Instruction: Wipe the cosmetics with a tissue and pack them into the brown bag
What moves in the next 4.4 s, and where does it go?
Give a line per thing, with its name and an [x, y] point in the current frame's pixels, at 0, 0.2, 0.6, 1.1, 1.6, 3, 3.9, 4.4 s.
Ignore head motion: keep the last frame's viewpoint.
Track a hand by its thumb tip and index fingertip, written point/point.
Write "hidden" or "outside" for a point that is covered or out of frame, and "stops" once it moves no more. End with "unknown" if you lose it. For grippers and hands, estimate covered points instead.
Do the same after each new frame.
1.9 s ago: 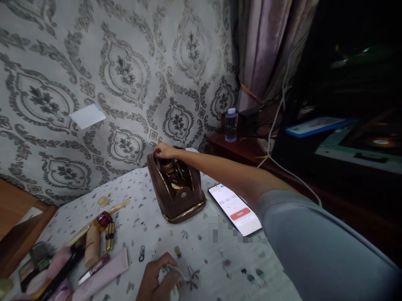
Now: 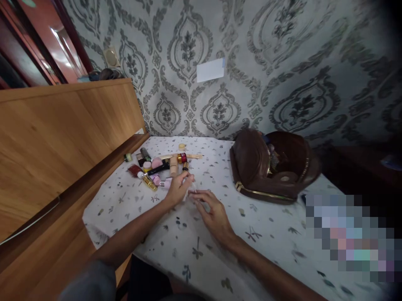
black cosmetic tube with silver tip: [158, 169] [158, 169] [158, 169] [158, 169] [158, 169] [175, 184] [184, 201] [186, 206]
left hand: [194, 176]/[192, 183] [183, 186]/[180, 194] [185, 185]/[182, 188] [189, 166]/[188, 161] [192, 169]/[190, 165] [165, 188]/[167, 184] [200, 209]/[197, 206] [173, 193]/[171, 197]
right hand: [197, 201]/[190, 199] [194, 204]/[190, 204] [194, 203]/[191, 204] [194, 204]/[191, 205] [194, 204]/[191, 205] [196, 199]/[196, 188] [195, 209]/[194, 212] [193, 212]/[189, 205]

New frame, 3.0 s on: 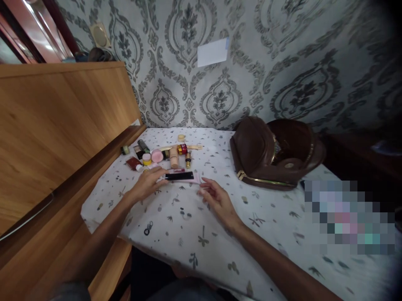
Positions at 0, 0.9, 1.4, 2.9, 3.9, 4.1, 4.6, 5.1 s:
black cosmetic tube with silver tip: [178, 176] [187, 192] [190, 197] [186, 198] [176, 196] [183, 200] [178, 199] [177, 195]
left hand: [168, 180]/[170, 175] [205, 199]/[202, 197] [176, 185]/[174, 188] [186, 188]/[183, 197] [166, 170]/[167, 172] [184, 187]/[184, 190] [179, 187]/[176, 191] [175, 182]/[172, 190]
right hand: [201, 189]/[200, 179] [199, 200]/[199, 202] [197, 202]/[193, 196] [197, 202]/[192, 201] [196, 203]/[189, 198] [188, 206]/[188, 200] [184, 206]/[185, 206] [186, 199]/[188, 203]

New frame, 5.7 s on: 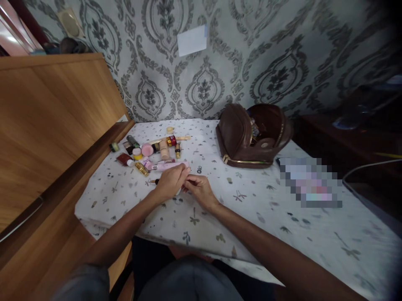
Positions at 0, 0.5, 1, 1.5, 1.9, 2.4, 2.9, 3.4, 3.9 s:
white tissue: [179, 190] [153, 196] [162, 194] [172, 179] [167, 170] [166, 165] [164, 161] [166, 178] [177, 188]
black cosmetic tube with silver tip: [170, 181] [176, 178] [177, 188] [180, 178] [179, 176] [179, 182] [176, 180] [178, 185] [182, 189]
left hand: [187, 167]/[185, 177] [174, 187]/[172, 187] [181, 170]/[183, 175] [178, 160]/[174, 157] [165, 145]/[170, 155] [181, 154]/[182, 158] [166, 144]/[165, 154] [164, 169]/[164, 162] [178, 181]/[177, 187]
right hand: [178, 182]/[180, 187] [187, 170]/[186, 173] [188, 170]/[187, 174] [180, 175]/[175, 179] [182, 178]/[176, 178] [180, 183]/[174, 178] [179, 183]/[174, 176] [183, 192]/[177, 176] [186, 192]/[188, 191]

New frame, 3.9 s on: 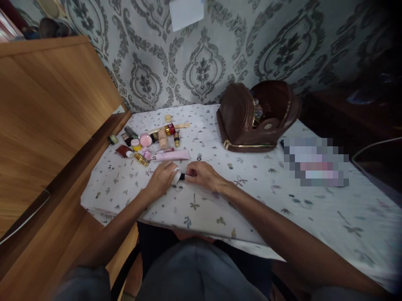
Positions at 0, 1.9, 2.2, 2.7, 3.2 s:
white tissue: [177, 176] hidden [184, 169] [212, 170] [203, 168]
black cosmetic tube with silver tip: [182, 176] [173, 150] [176, 139] [261, 139] [292, 72]
right hand: [186, 179]/[188, 178] [183, 162]/[183, 169] [183, 159]/[190, 170] [286, 117]/[263, 132] [301, 59]/[297, 62]

